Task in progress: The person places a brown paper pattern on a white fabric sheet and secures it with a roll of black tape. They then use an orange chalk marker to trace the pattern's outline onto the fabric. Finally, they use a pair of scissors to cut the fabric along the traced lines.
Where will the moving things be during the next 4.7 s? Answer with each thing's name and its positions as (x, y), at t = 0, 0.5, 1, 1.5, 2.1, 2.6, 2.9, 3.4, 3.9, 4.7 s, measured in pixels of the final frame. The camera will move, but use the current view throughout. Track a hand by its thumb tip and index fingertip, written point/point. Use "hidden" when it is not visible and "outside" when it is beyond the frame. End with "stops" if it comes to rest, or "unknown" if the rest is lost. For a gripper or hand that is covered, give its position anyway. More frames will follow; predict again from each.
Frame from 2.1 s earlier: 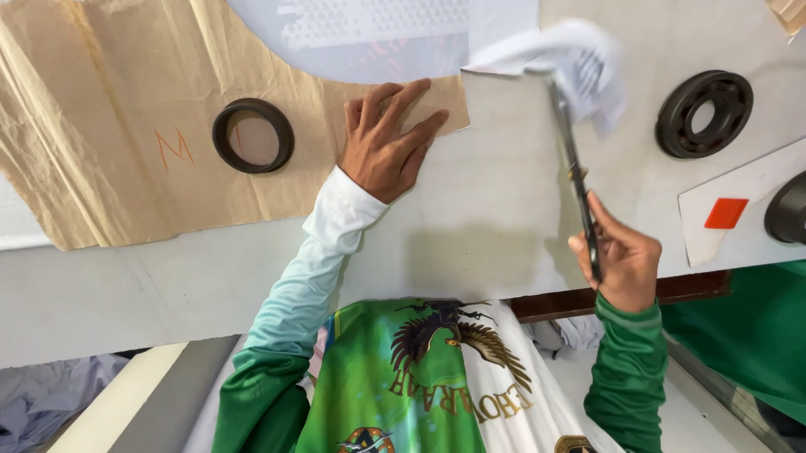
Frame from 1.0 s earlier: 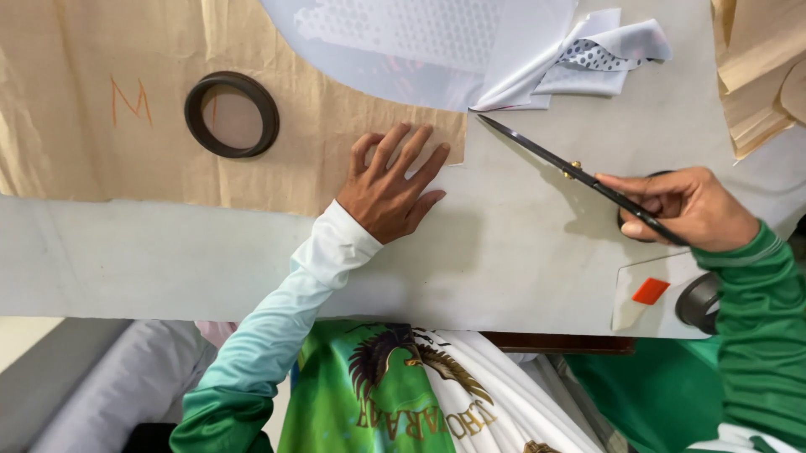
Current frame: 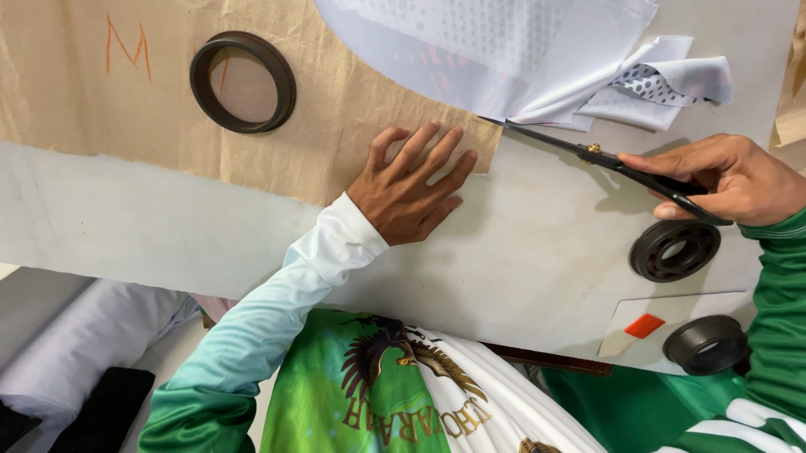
black tailor's scissors: (604, 159) (602, 162) (593, 158) (583, 155) (574, 151) (566, 147) (558, 143) (547, 140) (538, 141) (518, 146)
right hand: (660, 219)/(632, 161) (660, 222)/(630, 163) (646, 220)/(622, 161) (633, 217)/(609, 158) (624, 213)/(600, 154) (617, 209)/(591, 148) (609, 206)/(579, 145) (599, 204)/(569, 141) (584, 209)/(559, 142) (551, 216)/(538, 149)

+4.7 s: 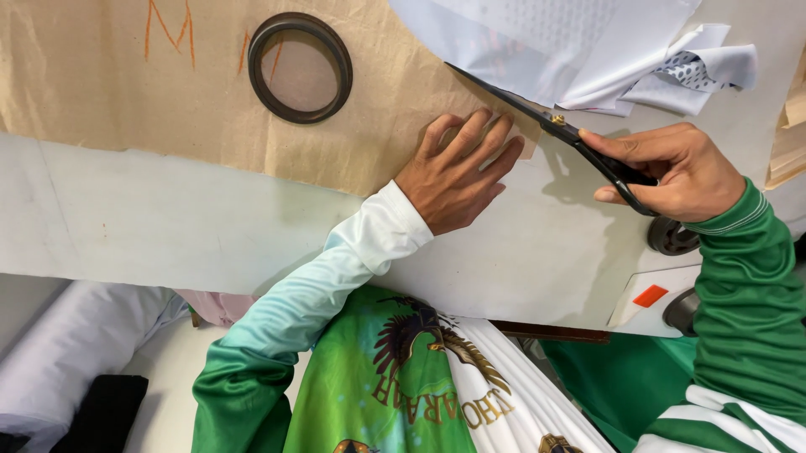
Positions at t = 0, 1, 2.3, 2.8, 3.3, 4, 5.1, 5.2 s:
black tailor's scissors: (565, 131) (551, 128) (521, 133) (523, 132) (510, 136) (494, 136) (470, 128) (469, 129)
left hand: (499, 174)/(515, 139) (436, 95)/(439, 97) (381, 50)/(382, 45) (385, 51)/(380, 47) (373, 52)/(362, 57) (397, 73)/outside (372, 32)/outside (373, 34)/outside
right hand: (598, 198)/(587, 133) (582, 198)/(572, 134) (542, 206)/(542, 139) (551, 201)/(545, 138) (529, 210)/(531, 143) (504, 214)/(513, 147) (466, 204)/(485, 144) (466, 204)/(483, 145)

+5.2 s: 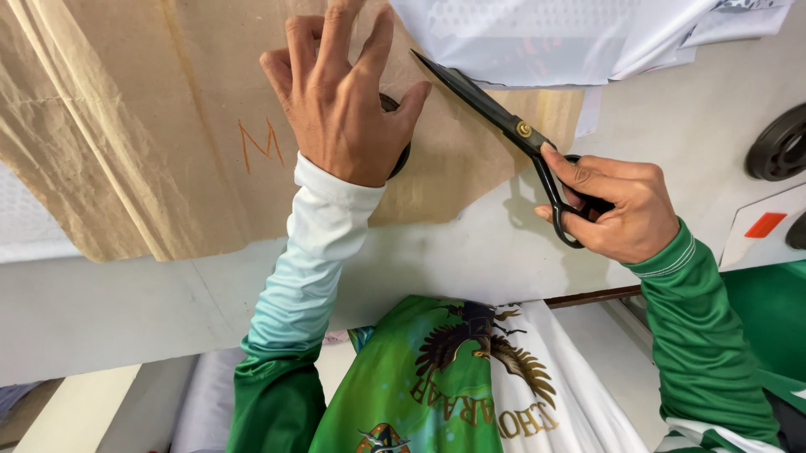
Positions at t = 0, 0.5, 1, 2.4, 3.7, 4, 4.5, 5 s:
black tailor's scissors: (526, 135) (514, 136) (506, 141) (478, 126) (457, 111) (452, 103) (445, 88) (438, 80)
left hand: (419, 85)/(386, 21) (420, 83)/(378, 7) (420, 79)/(379, 11) (386, 41)/(378, 0) stops
right hand: (541, 203)/(546, 148) (521, 209)/(533, 150) (511, 209)/(523, 154) (476, 201)/(495, 142) (452, 191)/(473, 127) (451, 183)/(468, 120) (443, 173)/(461, 105) (433, 169)/(455, 95)

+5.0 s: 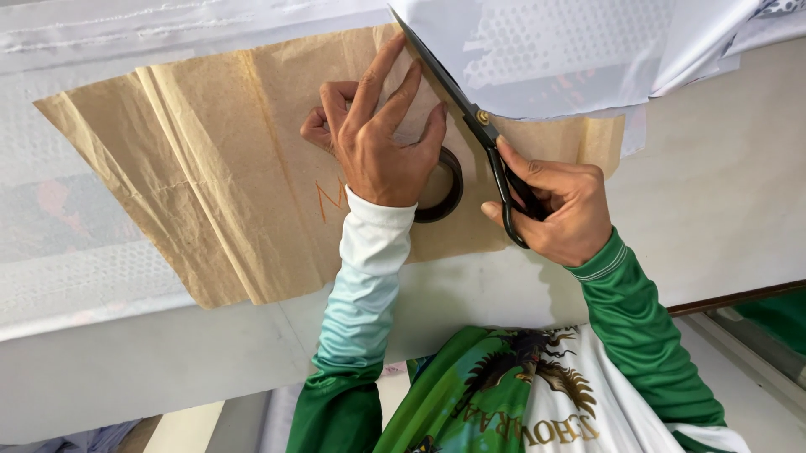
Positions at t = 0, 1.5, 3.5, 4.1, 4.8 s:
black tailor's scissors: (484, 127) (460, 90) (715, 351) (613, 369) (416, 441)
white fabric offcut: (703, 38) (703, 38) (349, 334) (360, 304) (238, 353)
left hand: (436, 100)/(424, 70) (434, 106)/(418, 68) (314, 351)/(314, 354) (364, 321)/(360, 300) (344, 305)/(339, 291)
right hand: (486, 204)/(500, 138) (476, 164)/(479, 102) (646, 379)/(676, 334) (615, 423)/(604, 346) outside/(411, 416)

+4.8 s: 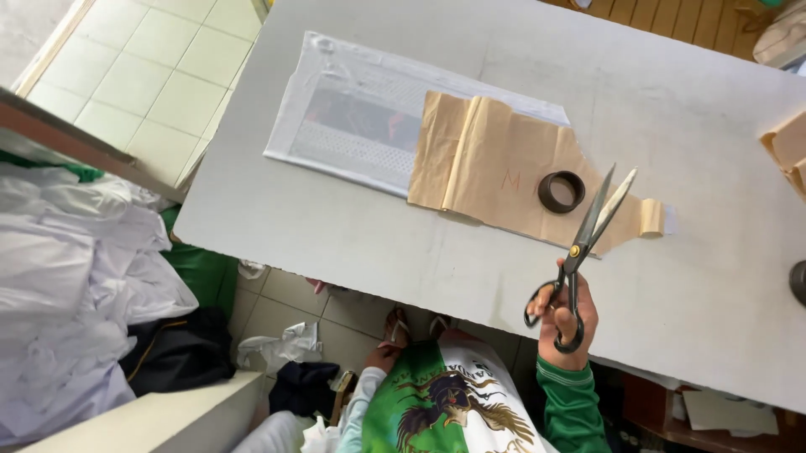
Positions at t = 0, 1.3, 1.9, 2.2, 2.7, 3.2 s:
black tailor's scissors: (576, 254) (657, 183) (630, 144) (619, 141) (621, 141) (611, 134)
left hand: (402, 348)/(399, 338) (313, 252)/(268, 282) (313, 262)/(271, 280) (315, 261)/(278, 276) stops
right hand: (546, 307)/(562, 261) (684, 211)/(669, 189) (669, 157)/(640, 144) (659, 157)/(633, 142) (662, 155)/(635, 139) (652, 150)/(624, 132)

